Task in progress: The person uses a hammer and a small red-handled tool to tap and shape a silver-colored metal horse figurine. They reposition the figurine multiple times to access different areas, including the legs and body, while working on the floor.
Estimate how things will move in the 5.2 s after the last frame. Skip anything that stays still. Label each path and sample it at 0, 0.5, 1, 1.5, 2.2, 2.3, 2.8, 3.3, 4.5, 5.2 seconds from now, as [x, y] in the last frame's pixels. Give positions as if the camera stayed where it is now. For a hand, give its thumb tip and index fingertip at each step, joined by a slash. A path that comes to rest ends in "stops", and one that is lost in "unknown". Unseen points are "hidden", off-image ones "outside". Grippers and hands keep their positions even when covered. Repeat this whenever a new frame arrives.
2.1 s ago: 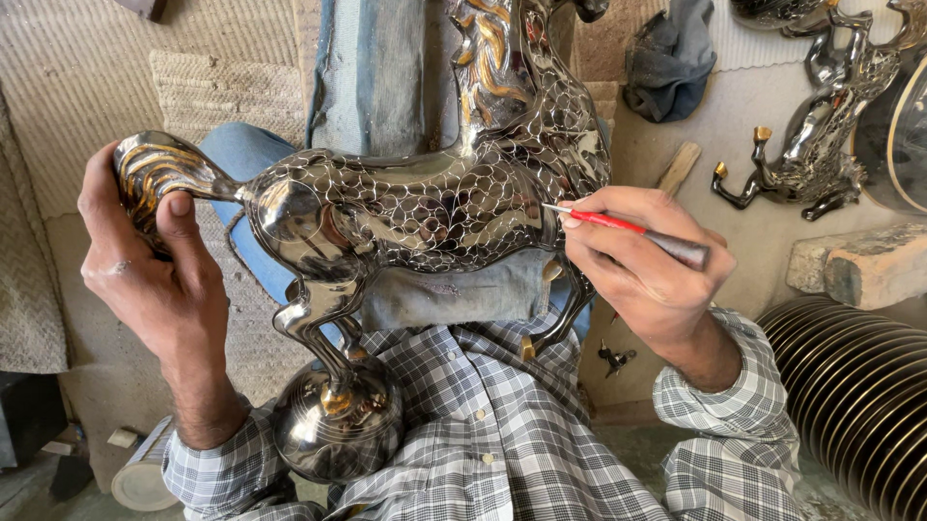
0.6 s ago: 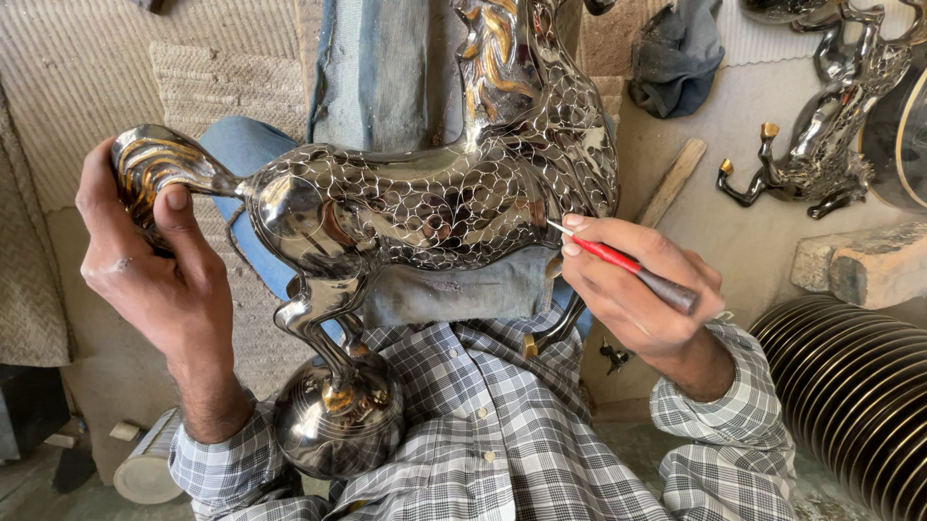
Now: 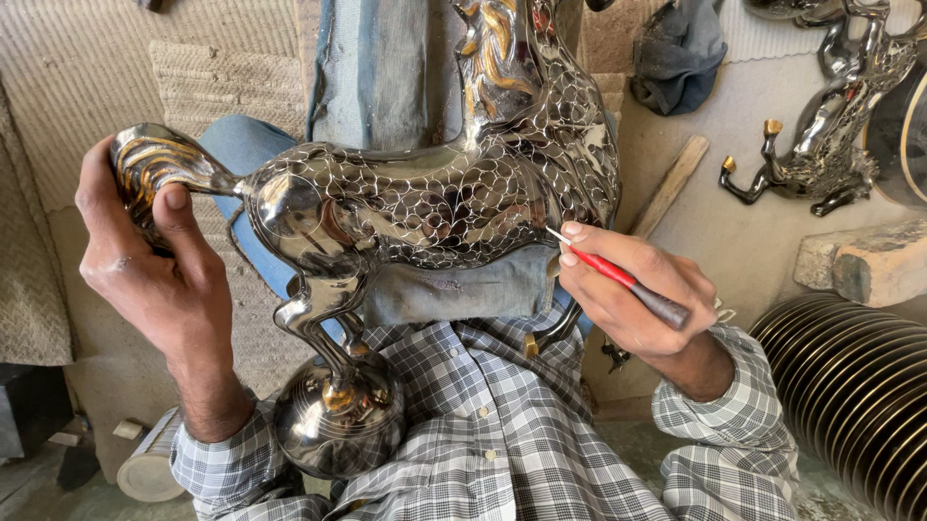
silver engraved horse figurine on a ball: [439, 205] [439, 206] [439, 201] [451, 180] [479, 207] [471, 217] [502, 210] stops
small red-handled chisel: [620, 275] [614, 291] [690, 266] [644, 236] [695, 55] [683, 60] [749, 143] [540, 260] [574, 128] [586, 144]
dark wooden block hammer: hidden hidden hidden hidden hidden hidden hidden hidden [730, 238] [715, 174]
left hand: [170, 199]/[122, 161] [168, 197]/[122, 157] [167, 186]/[128, 151] [157, 173]/[136, 139] [362, 364]/[374, 335] [369, 358]/[388, 336] [362, 345]/[349, 320] [504, 268]/[554, 224] [557, 148]/[641, 94] [578, 159]/[663, 106]
right hand: [558, 259]/[569, 260] [554, 273]/[562, 266] [658, 256]/[642, 247] [642, 192]/[604, 202] [620, 45]/[606, 28] [603, 52]/[598, 35] [662, 114]/[667, 99] [586, 394]/[599, 285] [684, 229]/[754, 196] [646, 205]/[688, 192]

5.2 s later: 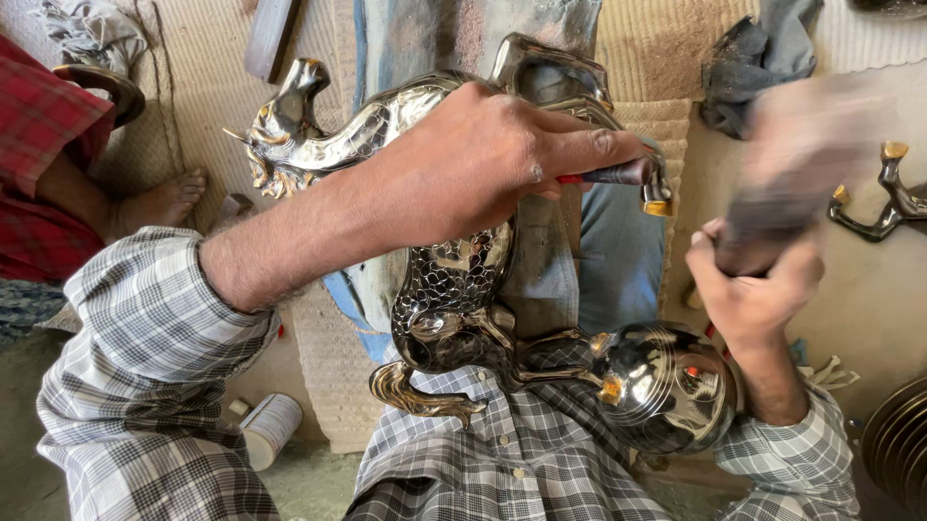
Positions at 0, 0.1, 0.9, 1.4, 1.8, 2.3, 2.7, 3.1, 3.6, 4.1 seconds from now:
small red-handled chisel: [579, 177] [582, 173] [565, 193] [559, 208] [568, 183] [508, 154] [500, 160] [546, 167] [569, 199] [575, 210]
dark wooden block hammer: [782, 195] [702, 195] [819, 222] [729, 253] [741, 204] [800, 83] [772, 96] outside [745, 227] [837, 249]
left hand: [576, 190]/[654, 137] [560, 189]/[642, 126] [547, 201]/[635, 159] [548, 222]/[645, 182] [527, 184]/[620, 143] [507, 157]/[518, 88] [519, 172]/[500, 101] [533, 176]/[565, 114] [548, 199]/[659, 151] [536, 220]/[651, 184]
right hand: [698, 230]/[746, 217] [702, 229]/[745, 221] [716, 258]/[849, 220] [734, 255]/[806, 252] [747, 246]/[836, 196] [811, 193]/[835, 55] [800, 178]/[810, 52] [827, 237]/[906, 149] [744, 267]/[827, 212] [760, 288]/[888, 263]

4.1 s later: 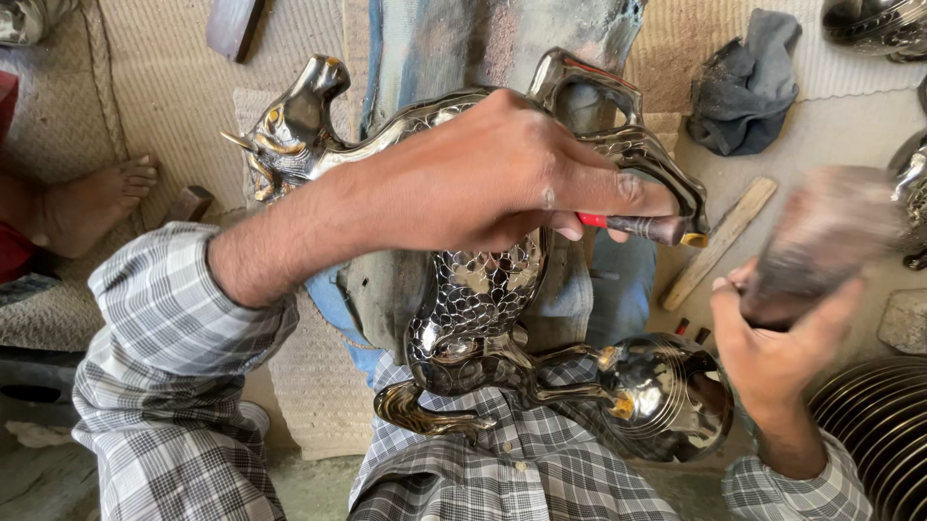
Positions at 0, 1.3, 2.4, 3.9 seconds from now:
small red-handled chisel: [597, 220] [514, 168] [558, 182] [623, 241]
dark wooden block hammer: [807, 253] [773, 97] [747, 185] [857, 282]
left hand: [552, 226]/[681, 199] [528, 182]/[518, 107] [551, 191]/[604, 127] [559, 220]/[678, 213]
right hand: [733, 286]/[854, 269] [855, 189]/[801, 87] [793, 252]/[855, 196] [756, 278]/[851, 253]

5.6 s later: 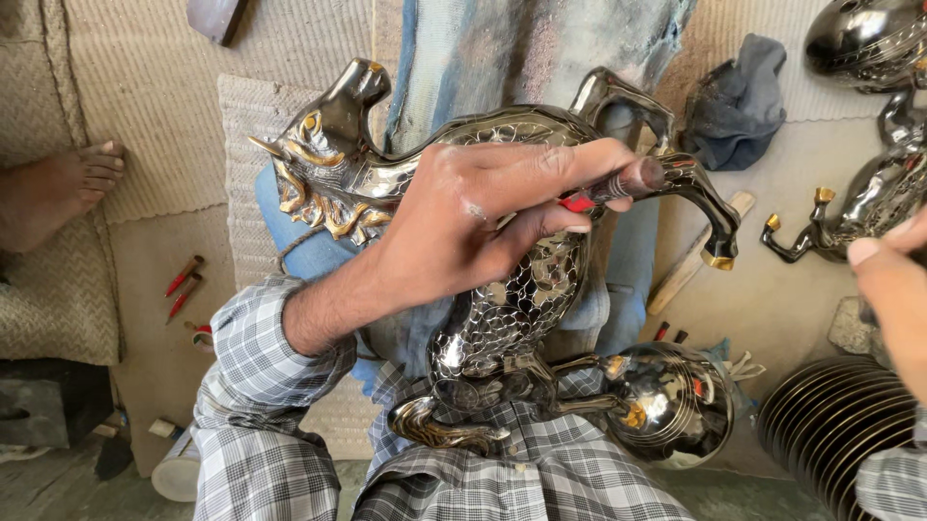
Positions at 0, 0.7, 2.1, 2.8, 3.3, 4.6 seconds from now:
small red-handled chisel: [582, 201] [620, 246] [550, 198] [601, 219] [590, 186] [673, 202]
dark wooden block hammer: hidden [870, 315] [729, 167] [791, 229] [743, 214] [846, 268]
left hand: [578, 216]/[626, 153] [537, 241]/[697, 211] [554, 207]/[578, 155] [619, 194]/[614, 187] [617, 166]/[612, 168] [602, 179]/[723, 193]

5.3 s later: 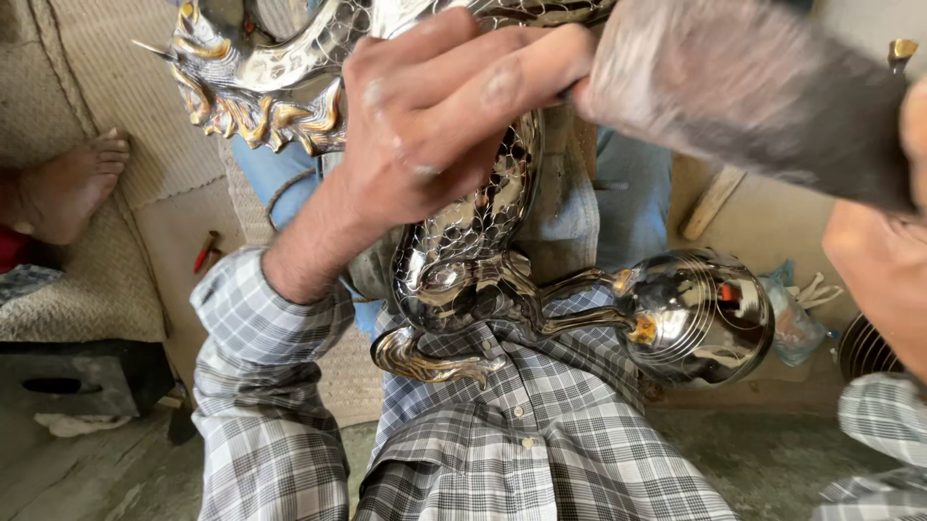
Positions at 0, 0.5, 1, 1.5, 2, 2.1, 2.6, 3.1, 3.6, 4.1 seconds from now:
small red-handled chisel: [572, 93] [521, 92] [467, 91] [502, 87] [536, 82] [542, 81] [560, 41] [593, 93] [555, 79] [437, 36]
dark wooden block hammer: [768, 101] [707, 95] [744, 185] [701, 83] [728, 70] [802, 61] [824, 57] outside [785, 60] [714, 37]
left hand: [488, 82]/[551, 62] [485, 83]/[459, 43] [506, 68]/[452, 40] [503, 68]/[475, 29] [524, 67]/[522, 38] [517, 64]/[530, 32] [528, 56]/[577, 3] [541, 93]/[627, 62] [514, 73]/[543, 45] [480, 51]/[444, 8]
right hand: [835, 157]/[873, 90] [836, 142]/[866, 76] [842, 143]/[868, 80] [874, 124]/[898, 60] [871, 126]/[889, 66] [884, 122]/[899, 62] [890, 130]/[896, 82] [895, 168]/[913, 171] [895, 114]/[904, 58] [911, 97]/outside

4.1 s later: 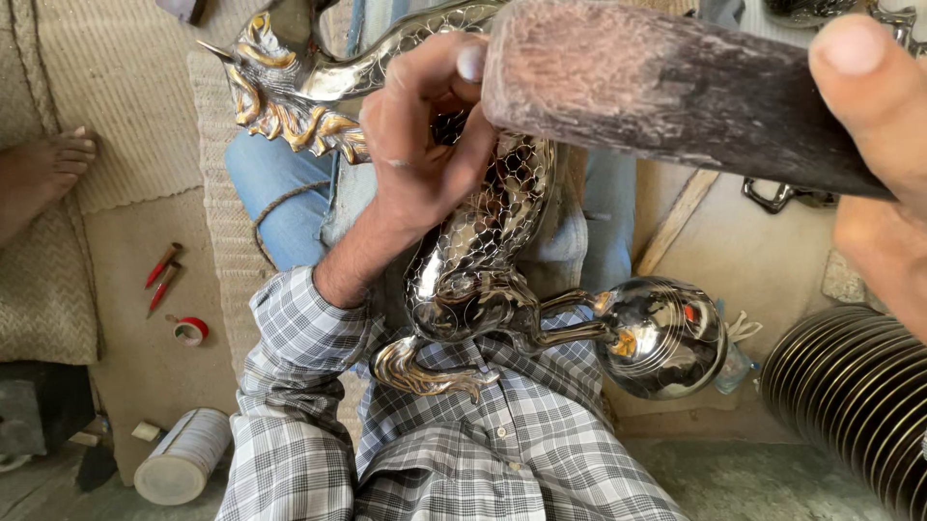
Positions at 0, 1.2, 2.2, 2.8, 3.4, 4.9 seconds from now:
silver engraved horse figurine on a ball: [500, 191] [500, 191] [500, 191] [500, 191] [500, 191] [512, 67]
small red-handled chisel: [469, 69] [559, 96] [482, 123] [416, 101] [213, 231] [251, 23]
dark wooden block hammer: [688, 98] [791, 89] [751, 85] [681, 126] [664, 228] hidden
left hand: [503, 86]/[483, 46] [538, 105]/[573, 58] [501, 125]/[481, 95] [474, 124]/[426, 92] [234, 221]/[195, 212] outside/[256, 9]
right hand: [839, 161]/[850, 109] [814, 125]/[838, 58] [871, 138]/outside [876, 156]/[923, 88] [711, 227]/[744, 199] [862, 169]/[806, 162]

